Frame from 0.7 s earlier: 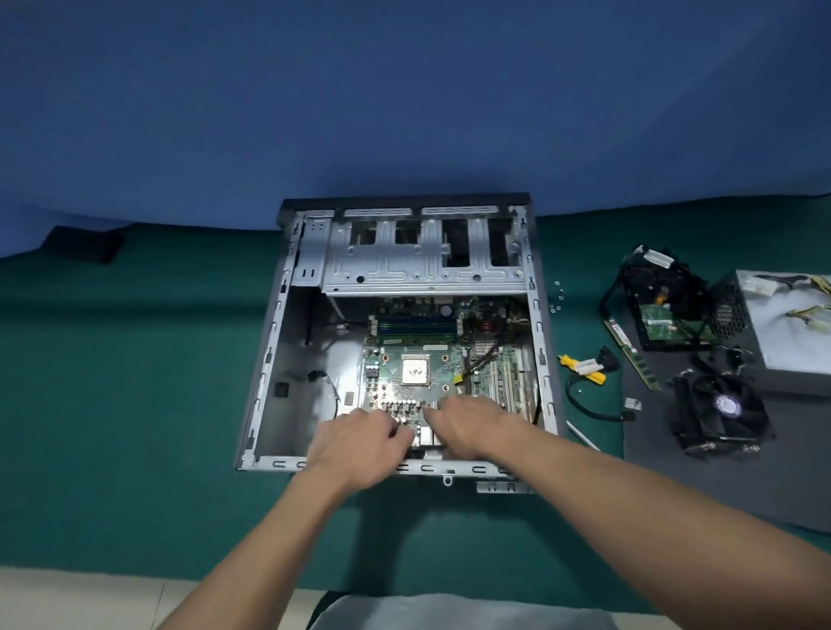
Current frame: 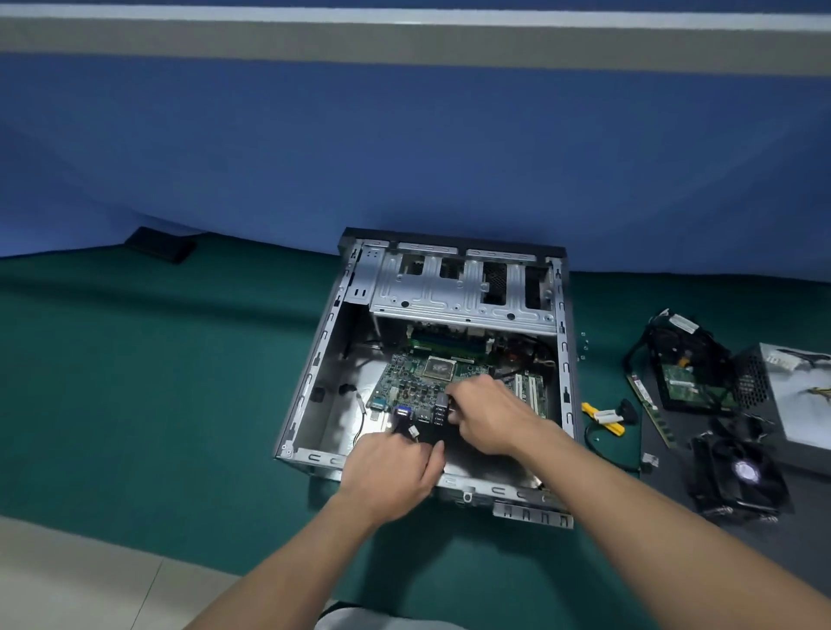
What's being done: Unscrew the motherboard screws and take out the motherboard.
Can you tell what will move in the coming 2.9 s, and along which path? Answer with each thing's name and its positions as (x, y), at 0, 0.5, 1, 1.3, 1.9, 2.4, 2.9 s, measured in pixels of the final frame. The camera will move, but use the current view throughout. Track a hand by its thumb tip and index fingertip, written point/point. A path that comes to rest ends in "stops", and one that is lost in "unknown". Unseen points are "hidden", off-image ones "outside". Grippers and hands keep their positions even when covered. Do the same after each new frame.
green motherboard: (454, 384) (447, 388) (446, 448) (512, 484) (764, 452) (797, 420) (800, 436)
left hand: (443, 443)/(410, 461) (441, 450)/(427, 446) (427, 493)/(414, 446) (438, 497)/(431, 452) (610, 485)/(576, 408) (607, 484)/(570, 403) (607, 492)/(570, 403)
right hand: (461, 413)/(459, 417) (443, 355)/(454, 375) (430, 407)/(444, 405) (516, 477)/(527, 437) (750, 502)/(749, 467) (768, 475)/(765, 430) (782, 499)/(771, 456)

